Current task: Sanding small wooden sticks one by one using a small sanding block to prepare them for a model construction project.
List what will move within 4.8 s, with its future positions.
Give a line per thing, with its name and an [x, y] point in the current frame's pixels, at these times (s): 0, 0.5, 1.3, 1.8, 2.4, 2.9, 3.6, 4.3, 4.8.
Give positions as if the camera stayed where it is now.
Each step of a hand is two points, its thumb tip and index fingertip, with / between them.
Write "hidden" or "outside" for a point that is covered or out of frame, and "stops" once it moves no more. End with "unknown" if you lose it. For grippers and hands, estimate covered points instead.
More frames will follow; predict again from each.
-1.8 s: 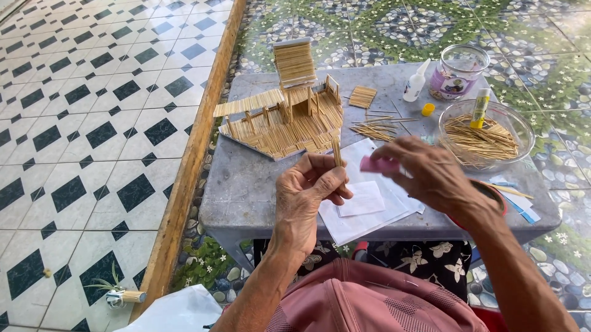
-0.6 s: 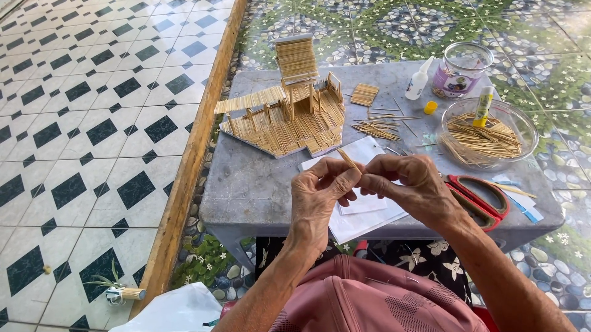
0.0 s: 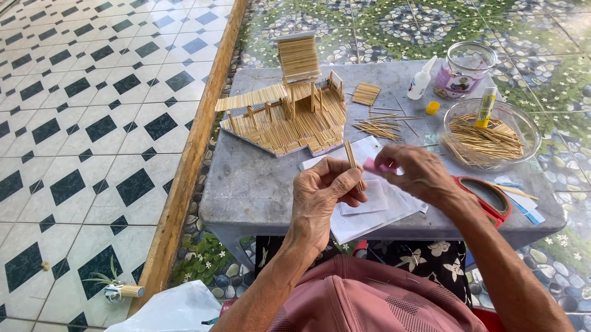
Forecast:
pink sanding block: [379, 167] [386, 139] [390, 147] [378, 152] [365, 162] [381, 148] [377, 159] [394, 154] [400, 135]
small bundle of wooden sticks: [354, 166] [362, 175] [362, 175] [363, 177] [359, 175] [357, 171] [363, 173] [373, 174] [359, 161]
left hand: [359, 171]/[358, 173] [368, 180]/[366, 183] [369, 182]/[366, 184] [368, 181]/[370, 184] [368, 180]/[363, 185] [369, 188]/[363, 182] [368, 184]/[370, 180] [373, 188]/[374, 189] [368, 175]/[365, 170]
right hand: [382, 177]/[380, 168] [394, 149]/[386, 131] [400, 156]/[395, 141] [389, 160]/[380, 146] [375, 169]/[363, 155] [395, 155]/[377, 147] [395, 163]/[380, 154] [411, 162]/[394, 144] [412, 146]/[404, 130]

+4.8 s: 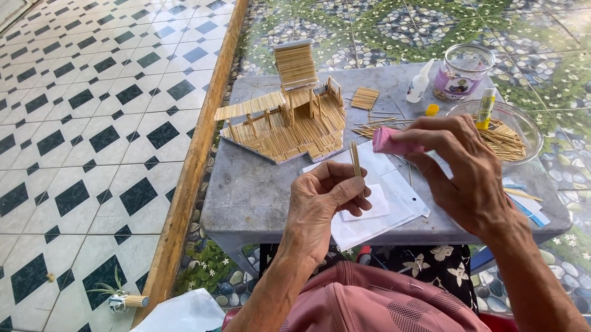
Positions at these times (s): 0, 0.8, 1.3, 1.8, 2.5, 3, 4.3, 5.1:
pink sanding block: [395, 141] [380, 177] stops
small bundle of wooden sticks: [356, 168] [362, 194] hidden hidden hidden hidden hidden hidden
single thin wooden stick: hidden [333, 173] [333, 173] [333, 173] [333, 173] [322, 172] [331, 176] [343, 180]
left hand: [365, 181]/[363, 177] [354, 198]/[353, 200] [323, 176]/[317, 165] [302, 174]/[306, 173] [307, 175]/[311, 177] [309, 178]/[312, 179] [323, 169]/[324, 171] [339, 179]/[337, 177]
right hand: [409, 151]/[399, 136] [367, 190]/[371, 193] [397, 137]/[399, 139] [382, 137]/[384, 138] [332, 179]/[341, 176] [332, 177]/[337, 176] [471, 125]/[477, 128] [479, 140]/[480, 142]

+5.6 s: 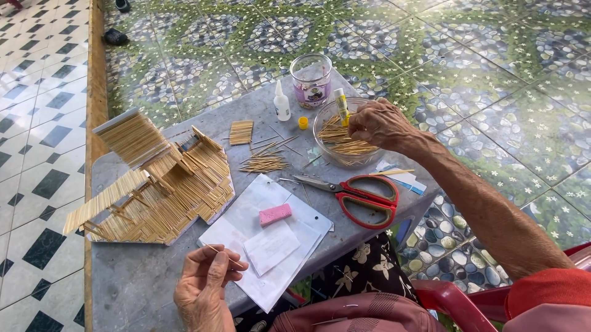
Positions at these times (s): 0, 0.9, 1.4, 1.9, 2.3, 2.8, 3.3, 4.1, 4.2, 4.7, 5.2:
single thin wooden stick: [223, 256] [231, 256] [232, 256] [238, 253] hidden hidden hidden hidden hidden hidden hidden
small bundle of wooden sticks: hidden hidden hidden [346, 111] [265, 222] [244, 262] [231, 257] [232, 263] [228, 260] [234, 263] [233, 258]
single thin wooden stick: hidden hidden hidden hidden hidden hidden hidden [245, 243] [256, 212] [317, 79] hidden
left hand: [224, 253]/[222, 252] [227, 254]/[225, 252] [228, 255]/[226, 252] [236, 247]/[238, 244] [249, 247]/[252, 246] [244, 266]/[252, 264] [245, 266]/[250, 260] [234, 265]/[242, 261] [231, 265]/[239, 259] [234, 262]/[243, 258] [238, 261]/[244, 255]
right hand: [355, 136]/[355, 136] [334, 141]/[335, 139] [336, 132]/[343, 139] [343, 98]/[342, 98] [260, 209]/[260, 211] [231, 262]/[242, 258] [227, 264]/[240, 263] [248, 217]/[254, 215] [262, 198]/[265, 197] [322, 59]/[324, 59] [262, 159]/[253, 139]

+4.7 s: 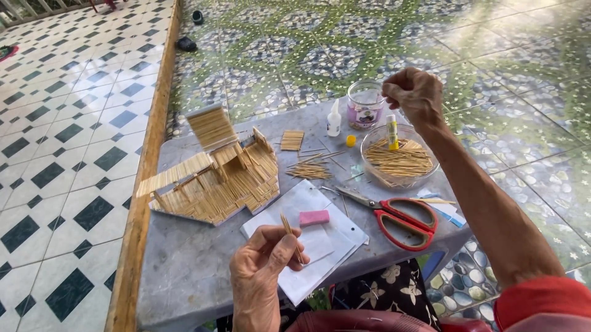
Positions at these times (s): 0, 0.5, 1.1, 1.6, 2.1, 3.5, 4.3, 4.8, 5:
pink sanding block: [314, 218] [314, 218] [314, 218] [314, 218] [311, 217] [317, 192] [303, 212] [297, 226] [311, 201]
small bundle of wooden sticks: [292, 238] [292, 233] [294, 239] [291, 243] [272, 234] [286, 238] [287, 242] [285, 249] [286, 238]
left hand: [294, 236]/[299, 236] [297, 236]/[301, 233] [298, 239]/[302, 237] [294, 240]/[299, 236] [281, 239]/[279, 231] [292, 243]/[291, 239] [297, 251]/[291, 242] stops
right hand: [386, 85]/[387, 85] [329, 157]/[325, 139] [300, 281]/[278, 206] [293, 276]/[271, 222] [311, 227]/[311, 219] [319, 204]/[304, 191] [307, 219]/[287, 212] [302, 235]/[282, 225] [316, 213]/[296, 201]

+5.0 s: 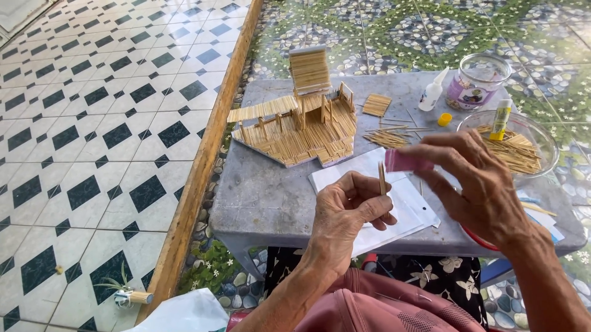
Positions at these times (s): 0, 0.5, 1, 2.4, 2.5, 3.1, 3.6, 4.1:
pink sanding block: [407, 160] [388, 181] [404, 165] [384, 173] [384, 173] [384, 173] [389, 177] [388, 175]
small bundle of wooden sticks: [382, 185] [382, 192] [382, 185] [378, 193] [377, 181] [367, 171] [371, 169] [371, 163]
left hand: [392, 201]/[384, 193] [394, 199]/[383, 193] [390, 198]/[387, 194] [377, 183]/[388, 196] [367, 175]/[375, 184] [378, 180]/[375, 177] [380, 185]/[378, 180] [382, 187]/[374, 186]
right hand: [420, 170]/[406, 151] [402, 187]/[390, 169] [415, 176]/[407, 155] [395, 183]/[386, 179] [394, 178]/[388, 176] [382, 186]/[377, 190] [390, 185]/[390, 174] [399, 183]/[393, 163]

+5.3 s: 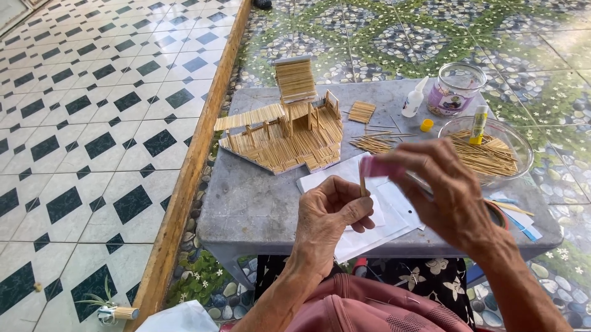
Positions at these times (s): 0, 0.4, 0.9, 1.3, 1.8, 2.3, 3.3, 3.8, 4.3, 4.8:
pink sanding block: [381, 167] [396, 156] [379, 173] [384, 166] [370, 186] [394, 158] [371, 179] stops
left hand: [374, 201]/[364, 199] [371, 198]/[370, 195] [375, 199]/[371, 196] [368, 198]/[366, 193] [372, 195]/[366, 200] [368, 196]/[364, 191] [376, 196]/[372, 194] [347, 187]/[348, 177] [287, 175]/[290, 162] [206, 171]/[206, 162]
right hand: [392, 176]/[384, 158] [401, 166]/[393, 149] [388, 181]/[378, 164] [395, 173]/[382, 159] [385, 189]/[370, 173] [404, 172]/[404, 154] [374, 186]/[373, 190] [379, 133]/[382, 143] [410, 126]/[407, 128] [477, 151]/[475, 154]

